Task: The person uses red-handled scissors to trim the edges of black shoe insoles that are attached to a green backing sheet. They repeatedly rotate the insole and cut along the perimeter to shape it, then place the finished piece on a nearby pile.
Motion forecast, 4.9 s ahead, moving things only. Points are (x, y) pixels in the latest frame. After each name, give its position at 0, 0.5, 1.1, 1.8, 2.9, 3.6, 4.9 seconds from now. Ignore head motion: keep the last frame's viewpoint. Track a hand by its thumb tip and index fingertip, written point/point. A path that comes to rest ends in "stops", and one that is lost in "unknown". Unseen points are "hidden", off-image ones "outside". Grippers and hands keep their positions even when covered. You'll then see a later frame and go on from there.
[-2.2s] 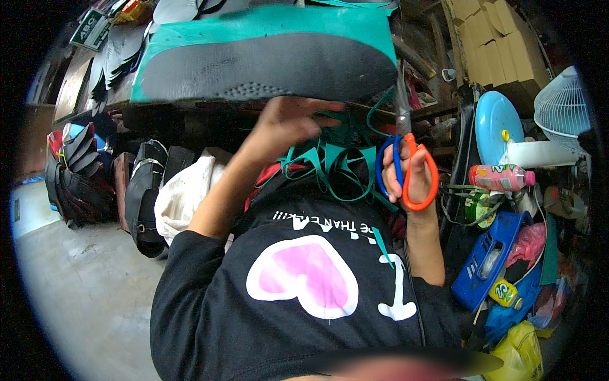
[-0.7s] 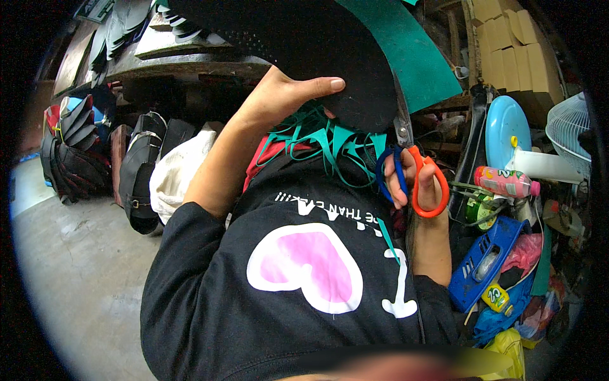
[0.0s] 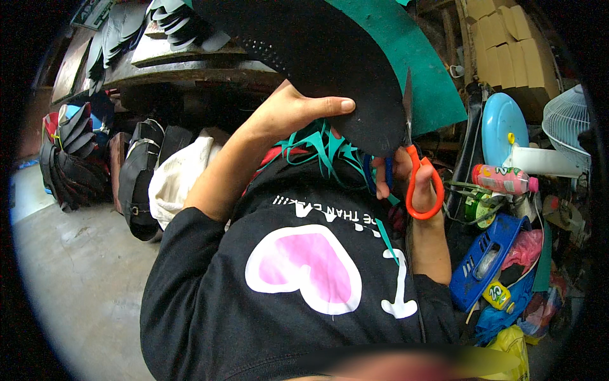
red and blue handled scissors: (407, 150) (406, 150) (405, 148) (404, 138) (389, 108) (408, 88) (411, 64)
black insole: (319, 52) (327, 54) (336, 65) (341, 68) (330, 82) (357, 104) (299, 91)
wide green backing offcut: (419, 71) (413, 70) (402, 52) (395, 29) (380, 10) (421, 15) (425, 25)
left hand: (354, 105)/(350, 86) (346, 110)/(346, 86) (346, 131)/(348, 107) (339, 119)/(349, 78) (334, 30)/(331, 13) (363, 36)/(361, 32) (349, 34)/(345, 28)
right hand: (437, 171)/(376, 158) (433, 171)/(383, 168) (429, 167)/(376, 161) (426, 160)/(386, 162) (411, 118)/(367, 128) (437, 98)/(372, 77) (452, 69)/(387, 89)

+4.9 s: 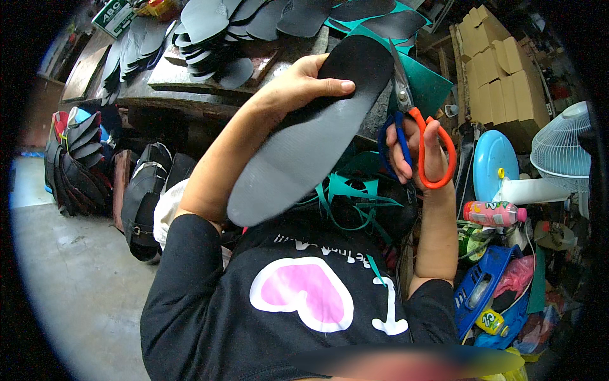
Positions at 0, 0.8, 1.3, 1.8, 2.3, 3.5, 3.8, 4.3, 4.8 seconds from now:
red and blue handled scissors: (409, 116) (416, 117) (390, 121) (383, 136) (385, 138) (430, 137) (429, 137) (469, 169) (539, 275)
black insole: (309, 138) (283, 122) (271, 102) (269, 109) (272, 104) (305, 38) (304, 8) stops
wide green backing offcut: (423, 86) (423, 97) (367, 137) (358, 142) (361, 144) (411, 131) (411, 131) (406, 151) (509, 252)
left hand: (357, 88)/(352, 79) (334, 92)/(338, 81) (337, 92)/(352, 82) (339, 106)/(346, 114) (340, 108)/(345, 115) (309, 88)/(307, 68) (283, 9)/outside (387, 194)/(395, 184) (343, 174)/(347, 168)
right hand: (444, 120)/(386, 138) (451, 124)/(401, 147) (416, 126)/(377, 147) (416, 143)/(362, 156) (419, 151)/(364, 160) (437, 142)/(409, 144) (441, 141)/(408, 143) (450, 174)/(452, 161) (539, 252)/(548, 256)

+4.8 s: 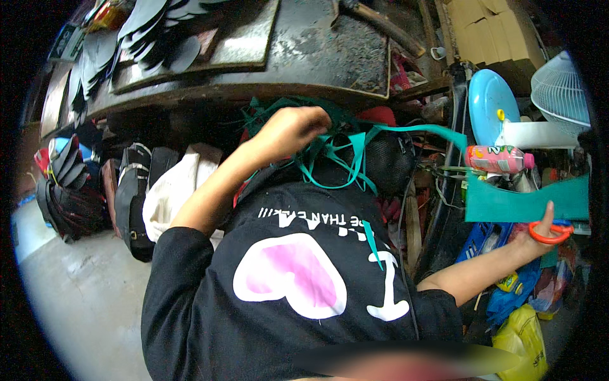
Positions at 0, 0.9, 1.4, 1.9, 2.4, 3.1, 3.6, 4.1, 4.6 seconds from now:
red and blue handled scissors: (552, 230) (491, 144) (450, 129) (458, 125) (430, 61) outside (439, 2) (430, 19) (426, 62)
wide green backing offcut: (519, 202) (494, 187) stops
bunch of thin green trimmings: (324, 148) (300, 125) (284, 117) hidden hidden hidden hidden hidden hidden
black insole on green backing: outside outside outside outside outside outside outside outside (198, 13)
black insole on green backing: outside outside outside outside outside outside outside (361, 27) (312, 4)
green sheet with black insoles: hidden hidden hidden hidden outside outside (343, 44) (315, 83) (363, 2)
left hand: (323, 132)/(327, 124) (310, 144)/(302, 110) (255, 102)/(252, 97) (229, 144)/(227, 117) outside outside (319, 31)/(312, 2) (289, 41)/(271, 20) (263, 20)/(247, 4)
right hand: (550, 204)/(559, 209) (468, 132)/(475, 125) (426, 132)/(434, 123) (436, 125)/(444, 119) (401, 73)/(408, 63) outside (408, 13)/outside (402, 36)/(410, 26) (405, 77)/(406, 69)

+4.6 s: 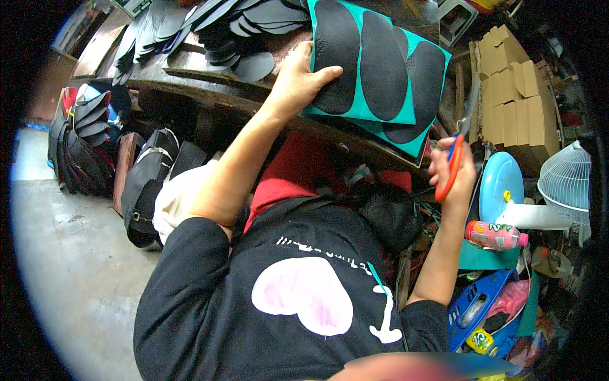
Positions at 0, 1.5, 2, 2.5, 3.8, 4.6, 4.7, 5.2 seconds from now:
red and blue handled scissors: (458, 143) (395, 170) (402, 181) (402, 161) (398, 49) (412, 89) (423, 90) (419, 111)
black insole on green backing: (335, 55) (351, 104) (333, 101) (353, 124) (362, 97) (362, 105) (353, 105) (349, 67)
black insole on green backing: (383, 67) (400, 92) (392, 88) (414, 103) (398, 91) stops
left hand: (335, 63)/(324, 42) (351, 102)/(340, 75) (322, 75)/(314, 54) (346, 109)/(337, 86) (352, 83)/(346, 60) (353, 82)/(348, 58) (337, 77)/(335, 56) (360, 126)/(358, 100)
right hand: (437, 152)/(439, 145) (412, 177)/(375, 185) (436, 188)/(381, 204) (424, 167)/(375, 173) (399, 40)/(367, 61) (388, 104)/(397, 101) (393, 100)/(399, 101) (377, 130)/(391, 116)

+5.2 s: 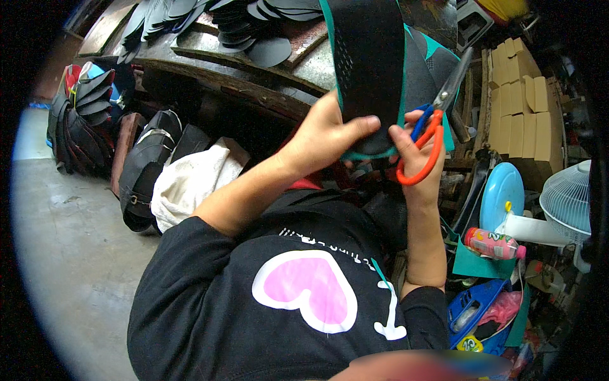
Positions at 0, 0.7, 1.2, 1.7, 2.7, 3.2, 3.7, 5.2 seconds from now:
red and blue handled scissors: (436, 114) (395, 157) (398, 160) (404, 159) (407, 165) (415, 165) (416, 162) (437, 138)
black insole on green backing: (369, 62) (325, 40) (346, 48) (359, 53) (359, 80) (372, 97) (375, 107) (360, 130)
left hand: (377, 123)/(376, 96) (357, 68)/(333, 40) (372, 80)/(352, 55) (385, 94)/(366, 59) (367, 76)/(347, 44) (380, 107)/(362, 68) (375, 123)/(364, 85) (388, 75)/(385, 76)
right hand: (392, 129)/(407, 116) (420, 183)/(367, 161) (437, 191)/(366, 178) (435, 184)/(376, 176) (428, 185)/(376, 173) (435, 179)/(386, 152) (439, 183)/(378, 159) (468, 158)/(397, 142)

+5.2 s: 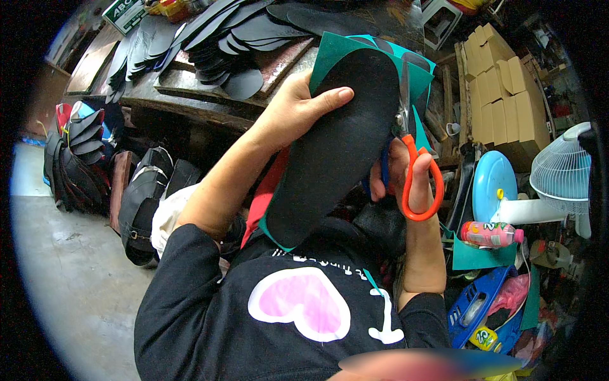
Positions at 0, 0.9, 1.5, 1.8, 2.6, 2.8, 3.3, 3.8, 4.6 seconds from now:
red and blue handled scissors: (406, 143) (409, 169) (405, 162) (384, 161) (390, 169) (390, 169) (390, 174) (389, 173) (386, 167)
black insole on green backing: (333, 148) (294, 151) (262, 80) (271, 93) (283, 82) (283, 83) (302, 89) (325, 105) (332, 113)
left hand: (350, 92)/(351, 93) (322, 127)/(325, 117) (220, 96)/(259, 66) (325, 113)/(325, 97) (331, 119)/(327, 98) (331, 123)/(330, 106) (331, 135)/(330, 112) (335, 164)/(340, 138) (337, 111)/(317, 70)
right hand: (438, 156)/(371, 154) (443, 183)/(401, 198) (424, 181)/(389, 185) (401, 179)/(368, 180) (422, 188)/(368, 185) (421, 190)/(372, 190) (419, 192)/(377, 200) (422, 187)/(372, 193) (399, 179)/(362, 184)

